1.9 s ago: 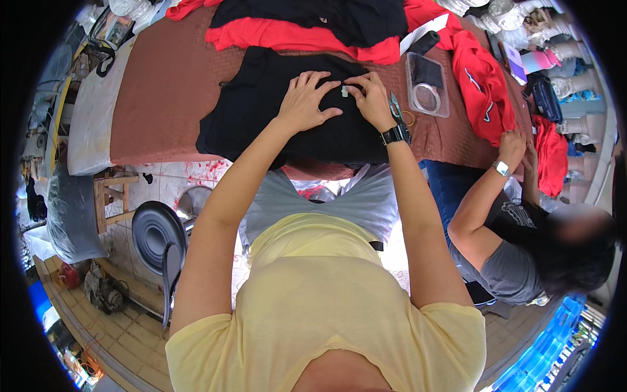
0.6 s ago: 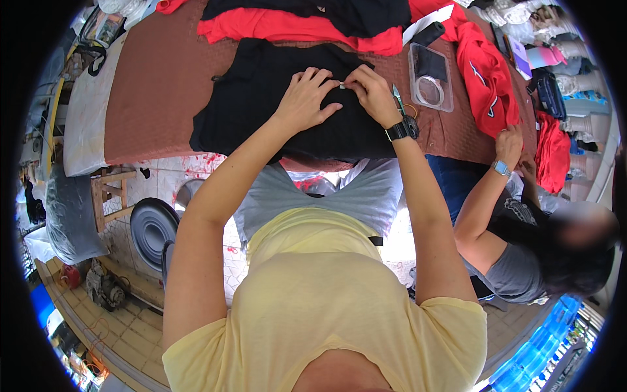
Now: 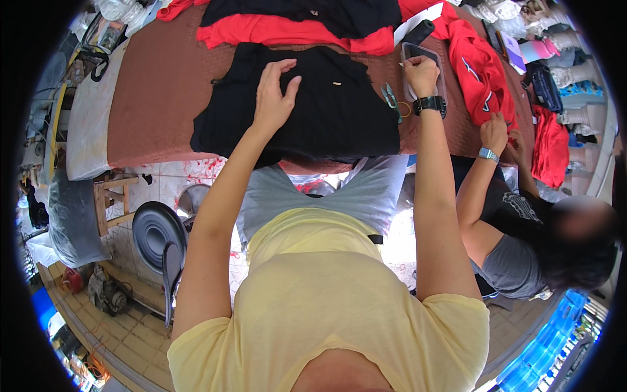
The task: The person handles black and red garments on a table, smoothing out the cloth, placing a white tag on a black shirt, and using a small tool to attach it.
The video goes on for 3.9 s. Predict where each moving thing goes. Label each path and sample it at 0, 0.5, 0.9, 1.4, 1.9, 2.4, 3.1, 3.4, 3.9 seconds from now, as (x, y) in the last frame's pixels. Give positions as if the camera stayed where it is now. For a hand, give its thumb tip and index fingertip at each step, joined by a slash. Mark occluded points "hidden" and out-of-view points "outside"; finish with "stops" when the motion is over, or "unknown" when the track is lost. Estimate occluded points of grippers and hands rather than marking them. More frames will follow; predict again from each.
black shirt: (299, 106) (299, 99) (232, 132) (240, 116) (269, 114) (237, 69) (188, 85) (177, 84) (179, 38)
left hand: (298, 78)/(295, 63) (314, 104)/(316, 93) (292, 115)/(284, 97) (219, 157)/(237, 143) (159, 128)/(180, 111) (107, 65)/(111, 62) (79, 72)/(86, 73) (72, 75)/(80, 72) unknown
right hand: (404, 61)/(410, 61) (358, 69)/(364, 54) (219, 100)/(229, 85) (326, 78)/(299, 77) (360, 41)/(356, 33) outside (292, 34)/(298, 33) (262, 60)/(272, 55) outside

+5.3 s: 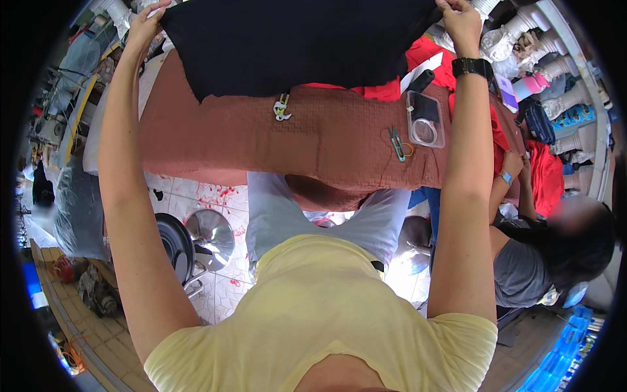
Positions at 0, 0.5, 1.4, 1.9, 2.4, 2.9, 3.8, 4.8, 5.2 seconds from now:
black shirt: (299, 44) (303, 38) (310, 127) (298, 130) (317, 144) (323, 146) (319, 138) (310, 119) (308, 109)
yellow-handled metal tool: (282, 108) (282, 108) hidden hidden (292, 96) (237, 70) stops
left hand: (158, 17)/(163, 8) (172, 9)/(182, 1) (233, 134)/(232, 126) (266, 98)/(262, 93) (291, 104)/(283, 95) (239, 64)/(232, 66) (273, 148)/(273, 145) (227, 145)/(221, 143) (165, 115)/(166, 108)
right hand: (444, 3)/outside (451, 2)/outside (374, 145)/(376, 141) (316, 119)/(313, 110) (313, 133)/(324, 111) (312, 135)/(320, 115) (307, 126)/(312, 109) (329, 179)/(324, 164) (452, 101)/(457, 94)

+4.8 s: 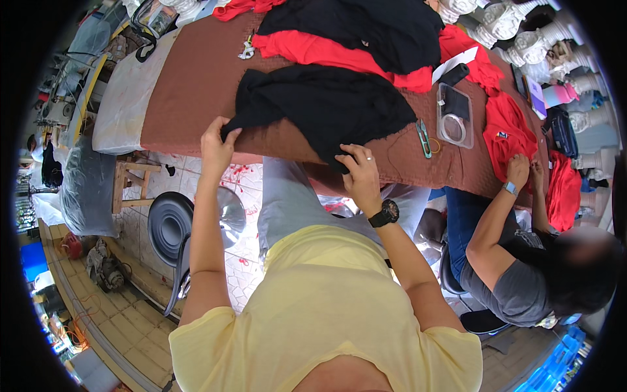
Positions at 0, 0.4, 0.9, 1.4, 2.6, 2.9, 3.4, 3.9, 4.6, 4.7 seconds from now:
black shirt: (328, 103) (327, 100) (312, 74) (317, 111) (336, 126) stops
left hand: (236, 130)/(229, 127) (165, 103)/(165, 96) (167, 21)/(166, 17) (211, 157)/(215, 147) (374, 31)/(392, 16) (381, 7)/outside outside outside outside outside
right hand: (345, 171)/(341, 155) (491, 108)/(497, 101) (493, 32)/(487, 30) (428, 163)/(426, 158) (409, 43)/(412, 37) (393, 28)/(408, 17) (418, 11)/(421, 13) outside (379, 24)/(386, 21) (376, 25)/(386, 22)

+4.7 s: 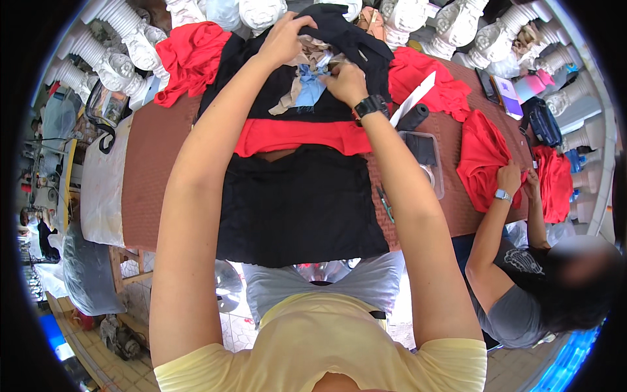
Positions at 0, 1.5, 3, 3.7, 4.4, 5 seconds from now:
black shirt: (297, 208) (269, 206) (293, 86) (290, 88) (279, 87) (279, 84)
bundle of black, beige and blue garments: (309, 78) (192, 74) (127, 233) (137, 229) (141, 242) (110, 211)
right hand: (320, 78)/(331, 70) (352, 179)/(352, 181) (378, 58)/(387, 49) (260, 70)/(260, 60) (294, 94)/(286, 82) (200, 139)/(197, 139)

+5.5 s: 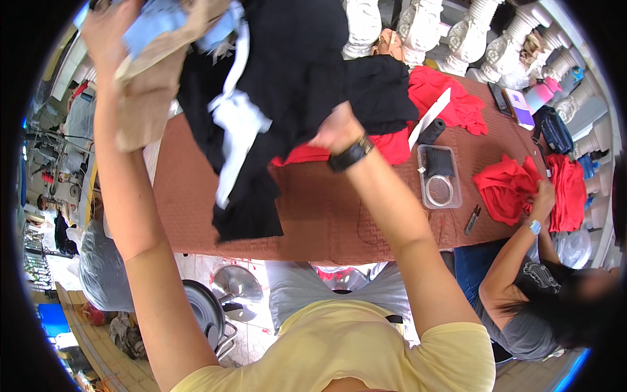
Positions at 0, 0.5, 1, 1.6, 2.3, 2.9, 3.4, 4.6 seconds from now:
bundle of black, beige and blue garments: (250, 83) (335, 41) (316, 95) (313, 97) (333, 95) (341, 94) (335, 125) (335, 125)
black shirt: hidden hidden (316, 85) (313, 87) (249, 78) (228, 68) (110, 249) (325, 221)
left hand: (122, 23)/(105, 15) outside (234, 101)/(231, 77) (298, 112)/(293, 100) (112, 57)/(121, 49) (123, 45)/(129, 29) unknown
right hand: (320, 56)/(264, 59) (381, 32)/(376, 32) (359, 83)/(366, 69) (338, 53)/(341, 54) (335, 123)/(343, 91) (302, 121)/(295, 96) (234, 116)/(250, 94) (387, 216)/(399, 200)

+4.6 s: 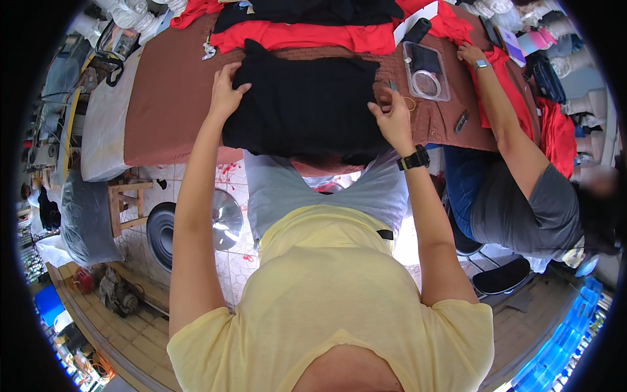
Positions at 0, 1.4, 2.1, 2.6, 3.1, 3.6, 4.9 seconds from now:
black shirt: (304, 106) (304, 117) (304, 117) (304, 117) (302, 110) (306, 144) (295, 112)
needle with black thread: hidden (335, 74) (334, 83) (433, 112) (432, 118) stops
left hand: (246, 85)/(242, 66) (291, 64)/(288, 66) (273, 70)/(271, 72) (283, 66)/(281, 69) (269, 62)/(257, 54) (162, 131)/(148, 141) (367, 103)/(372, 80)
right hand: (370, 105)/(383, 89) (375, 82)/(368, 70) (334, 86)/(338, 83) (446, 129)/(452, 125) (332, 82)/(334, 78) (412, 150)/(424, 134) (379, 161)/(393, 158)

